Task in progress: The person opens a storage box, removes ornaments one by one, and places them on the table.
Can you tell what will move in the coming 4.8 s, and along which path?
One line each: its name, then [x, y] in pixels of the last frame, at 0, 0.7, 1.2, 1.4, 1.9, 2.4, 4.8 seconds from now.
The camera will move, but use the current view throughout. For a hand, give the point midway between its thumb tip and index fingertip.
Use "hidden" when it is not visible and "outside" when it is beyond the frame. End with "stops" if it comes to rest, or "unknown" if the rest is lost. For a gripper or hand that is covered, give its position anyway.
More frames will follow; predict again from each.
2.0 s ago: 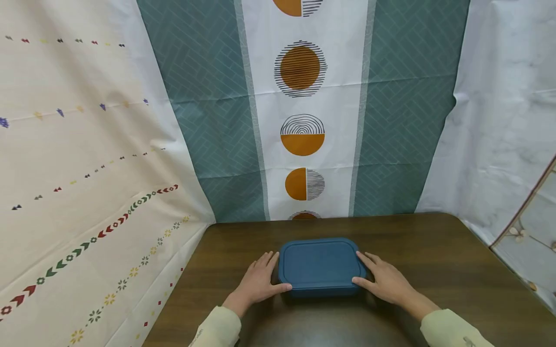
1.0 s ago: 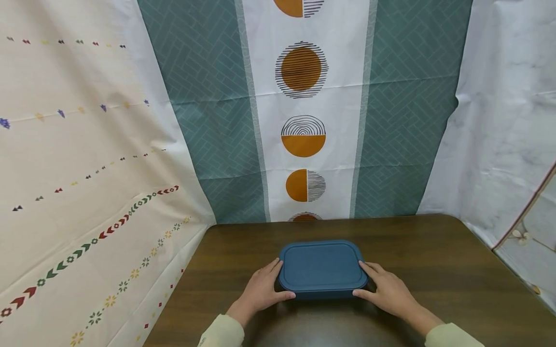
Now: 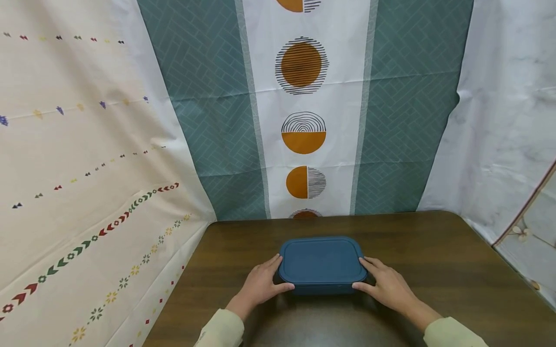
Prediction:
blue storage box lid: [321, 260] [321, 251] [327, 231] [334, 231] [363, 226] [400, 235] [456, 288]
left hand: [286, 272] [283, 259] [288, 240] [295, 238] [323, 234] [359, 244] [416, 282]
right hand: [354, 272] [354, 258] [362, 241] [371, 239] [404, 237] [446, 248] unknown

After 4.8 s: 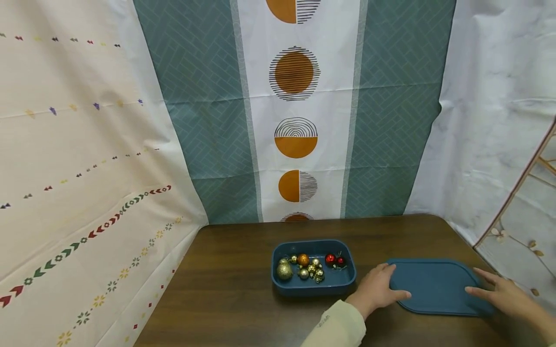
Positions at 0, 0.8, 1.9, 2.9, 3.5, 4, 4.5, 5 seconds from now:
left hand: [403, 282] [364, 251] [290, 244] [273, 268] [274, 272] stops

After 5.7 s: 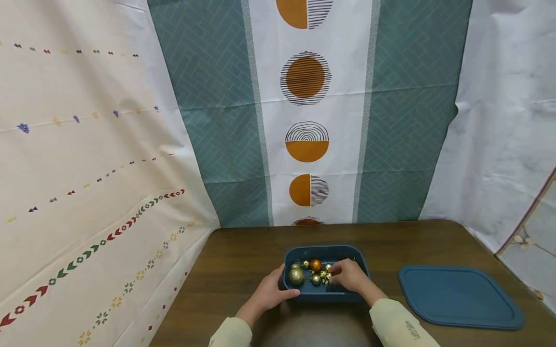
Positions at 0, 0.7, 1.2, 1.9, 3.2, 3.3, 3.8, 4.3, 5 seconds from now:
small shiny gold ornament: [330, 277] [347, 248] [380, 247] [378, 260] [375, 264] stops
right hand: [327, 278] [347, 249] [381, 248] [380, 260] [384, 259] [384, 258] [383, 251] [374, 244] [361, 241]

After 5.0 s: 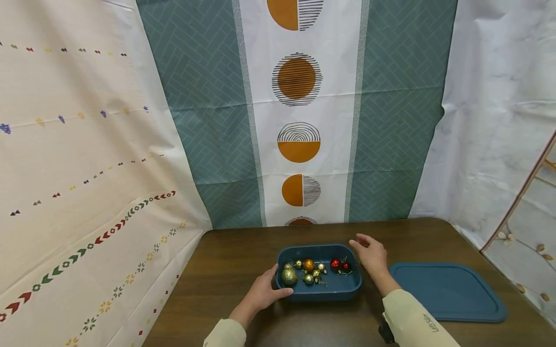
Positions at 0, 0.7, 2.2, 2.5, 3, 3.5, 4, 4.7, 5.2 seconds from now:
large glittery gold ornament: [288, 276] [288, 276] [288, 276] [288, 276] [288, 276] [289, 276] [288, 276] [290, 269] [303, 254]
right hand: [353, 240] [340, 244] [304, 262] [299, 265] [292, 269] [287, 271] [285, 275] [288, 270] [302, 254]

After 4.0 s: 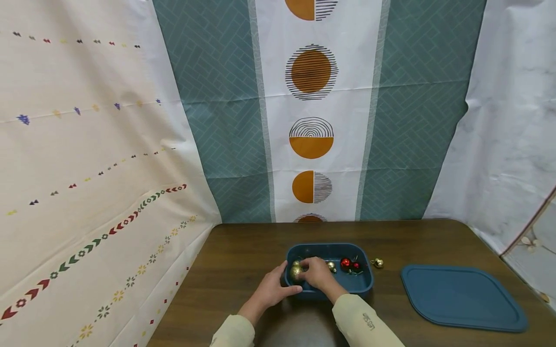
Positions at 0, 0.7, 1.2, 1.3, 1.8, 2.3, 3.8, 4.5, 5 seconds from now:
large glittery gold ornament: [297, 273] [299, 267] [313, 252] [316, 251] [347, 236] [381, 237] [391, 261] stops
right hand: [294, 272] [297, 267] [312, 252] [316, 250] [349, 236] [384, 238] [394, 261] stops

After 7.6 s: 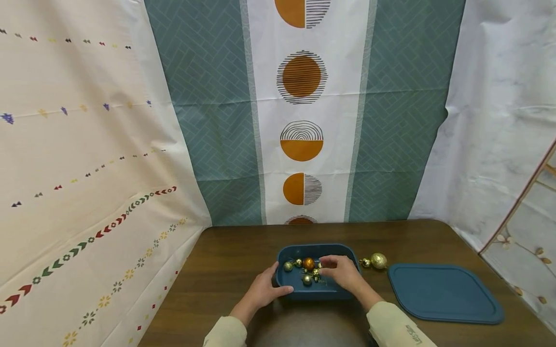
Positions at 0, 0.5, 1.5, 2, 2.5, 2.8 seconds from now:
right hand: [317, 267] [313, 271] [308, 278] [306, 279] [304, 279] [300, 280]

